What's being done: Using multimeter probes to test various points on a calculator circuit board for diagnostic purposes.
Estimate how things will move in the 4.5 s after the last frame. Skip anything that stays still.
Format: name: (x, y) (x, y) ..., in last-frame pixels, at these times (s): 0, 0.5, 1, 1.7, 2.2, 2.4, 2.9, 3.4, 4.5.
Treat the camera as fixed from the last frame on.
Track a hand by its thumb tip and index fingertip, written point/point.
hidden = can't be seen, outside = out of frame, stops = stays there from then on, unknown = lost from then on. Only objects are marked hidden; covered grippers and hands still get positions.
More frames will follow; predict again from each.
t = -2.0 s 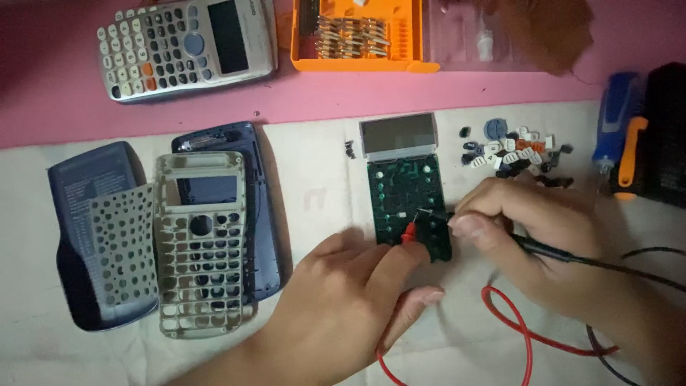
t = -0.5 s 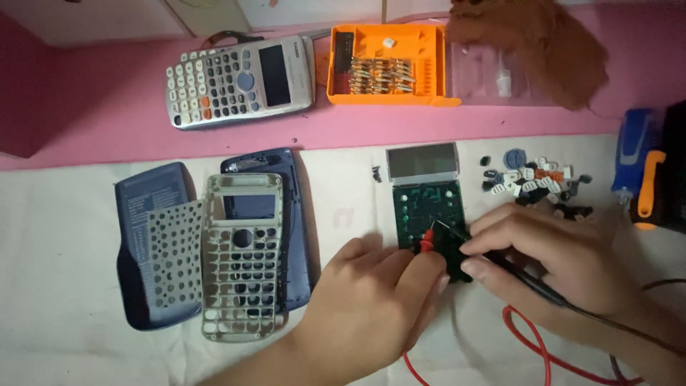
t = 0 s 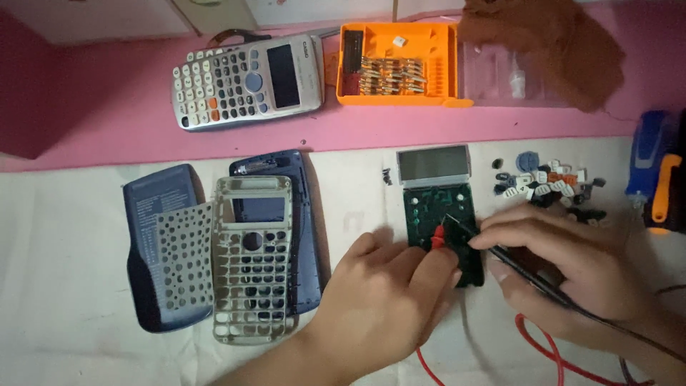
red multimeter probe: (437, 240) (437, 242) (429, 239) (431, 255) (432, 255) (429, 254) (429, 261) (423, 258) (417, 246)
black multimeter probe: (519, 268) (521, 272) (516, 265) (524, 270) (518, 266) (517, 269) (522, 269) (515, 272) (500, 260)
left hand: (454, 273)/(443, 264) (448, 272)/(440, 268) (442, 271)/(431, 266) (444, 290)/(431, 286) (435, 295)/(431, 283) (435, 296)/(428, 287) (426, 299)/(421, 303) (422, 305)/(419, 299) (428, 280)/(420, 280)
right hand: (499, 261)/(473, 244) (498, 262)/(472, 249) (488, 258)/(462, 243) (495, 261)/(465, 257) (496, 261)/(467, 260) (493, 257)/(466, 260) (495, 263)/(469, 264) (487, 266)/(462, 262) (477, 257)/(452, 235)

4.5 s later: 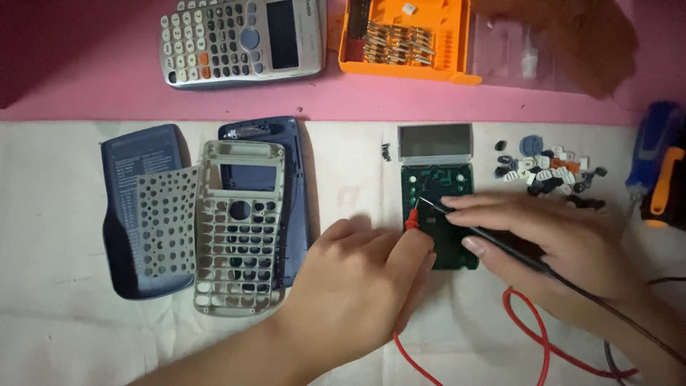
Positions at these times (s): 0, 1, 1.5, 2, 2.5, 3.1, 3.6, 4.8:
red multimeter probe: (412, 222) (410, 213) (424, 246) (433, 249) (428, 258) (424, 259) (414, 257) (433, 267)
black multimeter probe: (495, 241) (495, 236) (537, 255) (529, 259) (528, 266) (524, 266) (506, 266) (532, 280)
left hand: (420, 257)/(411, 257) (424, 246)/(415, 243) (442, 288)/(433, 281) (452, 292)/(444, 279) (451, 299)/(418, 302) (447, 299)/(415, 299) (415, 298)/(402, 309) (448, 304)/(479, 274)
right hand: (472, 237)/(448, 213) (481, 235)/(454, 209) (493, 238)/(502, 238) (487, 246)/(488, 240) (484, 252)/(490, 254) (480, 251)/(487, 252) (467, 263)/(464, 251) (486, 265)/(494, 268)

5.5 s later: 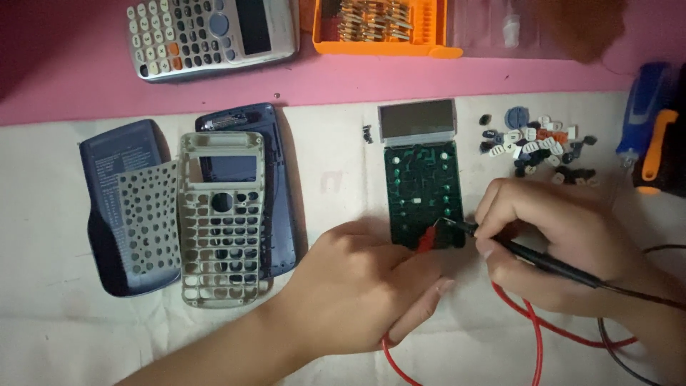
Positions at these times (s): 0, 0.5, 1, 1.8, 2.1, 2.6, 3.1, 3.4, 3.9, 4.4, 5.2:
red multimeter probe: (426, 242) (427, 248) (428, 253) (422, 260) (417, 259) (416, 258) (412, 252) (409, 249) (410, 253) (404, 252) (404, 265)
black multimeter probe: (527, 254) (525, 245) (526, 254) (527, 263) (517, 260) (517, 258) (515, 254) (516, 253) (507, 256) (500, 252) (502, 261)
left hand: (442, 280)/(454, 251) (441, 288)/(467, 250) (440, 294)/(443, 270) (422, 291)/(460, 262) (419, 301)/(402, 302) (415, 297)/(389, 309) (423, 287)/(397, 294) (415, 287)/(394, 293) (410, 291)/(396, 296) (389, 306)/(382, 306) (390, 341)/(385, 324)
right hand: (487, 242)/(488, 249) (479, 230)/(484, 237) (486, 242)/(487, 249) (489, 250)/(489, 258) (475, 248)/(479, 258) (472, 250)/(480, 248) (471, 244)/(478, 247) (472, 246)/(477, 244) (465, 252)/(467, 251) (459, 251)/(456, 246) (462, 260)/(449, 259)

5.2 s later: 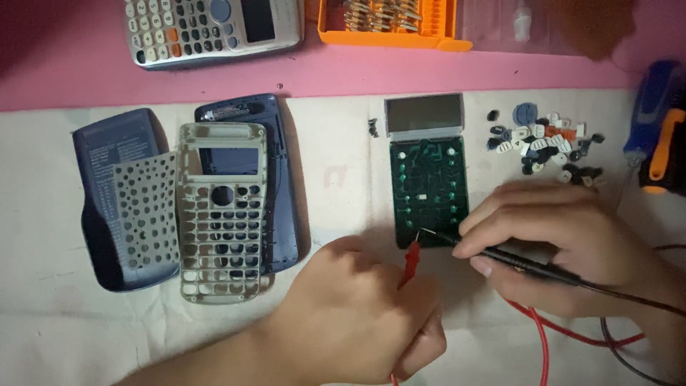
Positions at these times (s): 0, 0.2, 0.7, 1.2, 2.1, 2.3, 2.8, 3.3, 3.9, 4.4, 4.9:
red multimeter probe: (411, 263) (409, 262) (406, 263) (400, 257) (397, 236) (397, 232) (393, 226) (394, 226) (402, 196) (398, 187) (388, 168)
black multimeter probe: (510, 259) (511, 259) (504, 254) (498, 249) (490, 235) (487, 230) (488, 231) (488, 231) (486, 229) (477, 207) (481, 194)
left hand: (394, 339)/(391, 322) (396, 339)/(394, 326) (419, 308)/(405, 296) (421, 310)/(399, 299) (402, 288)/(388, 296) (405, 284)/(386, 291) (394, 284)/(380, 289) (393, 279)/(380, 292) (417, 253)/(404, 232) (403, 262)/(407, 208) (406, 229)/(402, 180)
right hand: (470, 258)/(456, 257) (471, 256)/(455, 258) (486, 253)/(440, 247) (483, 246)/(439, 241) (480, 232)/(428, 220) (477, 230)/(430, 209) (479, 228)/(429, 207) (479, 227)/(429, 208) (482, 233)/(443, 211) (473, 223)/(446, 194) (486, 206)/(444, 181)

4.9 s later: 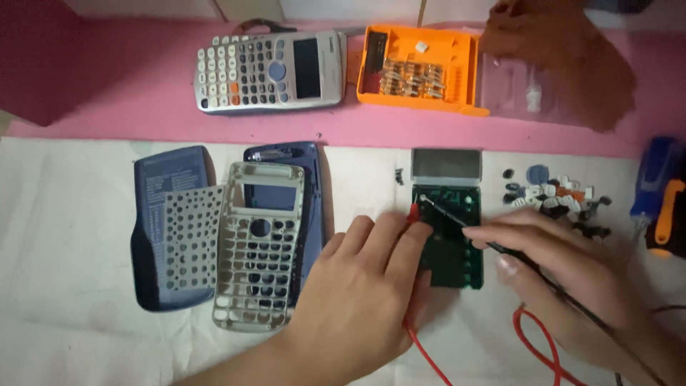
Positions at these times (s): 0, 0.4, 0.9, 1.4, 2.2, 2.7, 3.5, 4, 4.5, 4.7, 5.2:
red multimeter probe: (413, 216) (412, 216) (416, 221) (421, 229) (443, 243) (458, 246) (455, 272) (454, 271) (379, 216) (371, 209) (406, 238)
black multimeter probe: (496, 246) (516, 232) (573, 230) (565, 246) (550, 279) (555, 293) (583, 315) (583, 321) (548, 296) (565, 290) (619, 305)
green circuit board with display: (447, 216) (447, 216) (447, 216) (449, 213) (454, 214) (460, 218) (482, 232) (474, 233) (484, 226) (497, 237) (517, 291)
left hand: (428, 274)/(426, 227) (420, 269)/(423, 230) (427, 279)/(429, 235) (427, 285)/(431, 244) (430, 295)/(454, 262) (437, 297)/(467, 262) outside/(528, 287) (454, 306)/(509, 266) (379, 264)/(439, 226) (391, 265)/(434, 224) (420, 317)/(471, 262)
right hand: (501, 257)/(462, 231) (514, 238)/(483, 202) (566, 227)/(543, 219) (557, 246)/(530, 243) (576, 292)/(546, 290) (573, 298)/(543, 296) (570, 307)/(535, 299) (541, 302)/(515, 298) (585, 305)/(545, 311) (603, 290)/(529, 285) (557, 283)/(530, 251)

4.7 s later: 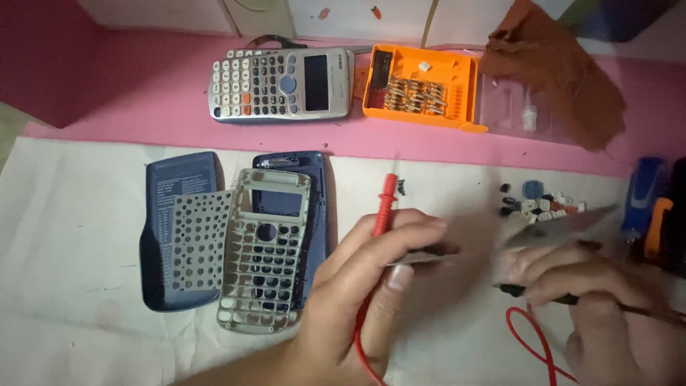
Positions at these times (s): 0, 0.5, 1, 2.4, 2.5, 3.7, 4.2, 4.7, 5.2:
red multimeter probe: (383, 216) (415, 243) (414, 235) (481, 373) (485, 382) (481, 366) (475, 362) stops
black multimeter probe: (562, 299) (613, 316) (639, 309) (579, 271) (575, 270) hidden hidden hidden hidden
green circuit board with display: (497, 248) (516, 300) (517, 284) (485, 279) (486, 276) (469, 269) (465, 271) (452, 255) (464, 241)
left hand: (401, 268)/(441, 232) (429, 316)/(475, 268) (427, 294)/(471, 262) outside outside (452, 380)/(459, 367) outside/(469, 363) outside/(453, 369) outside
right hand: (597, 299)/(528, 294) (554, 293)/(529, 262) (571, 269)/(549, 241) (529, 235)/(525, 220) (522, 240)/(519, 216) (514, 329)/(454, 270) (525, 349)/(470, 257) (500, 322)/(461, 240) (511, 312)/(489, 234)

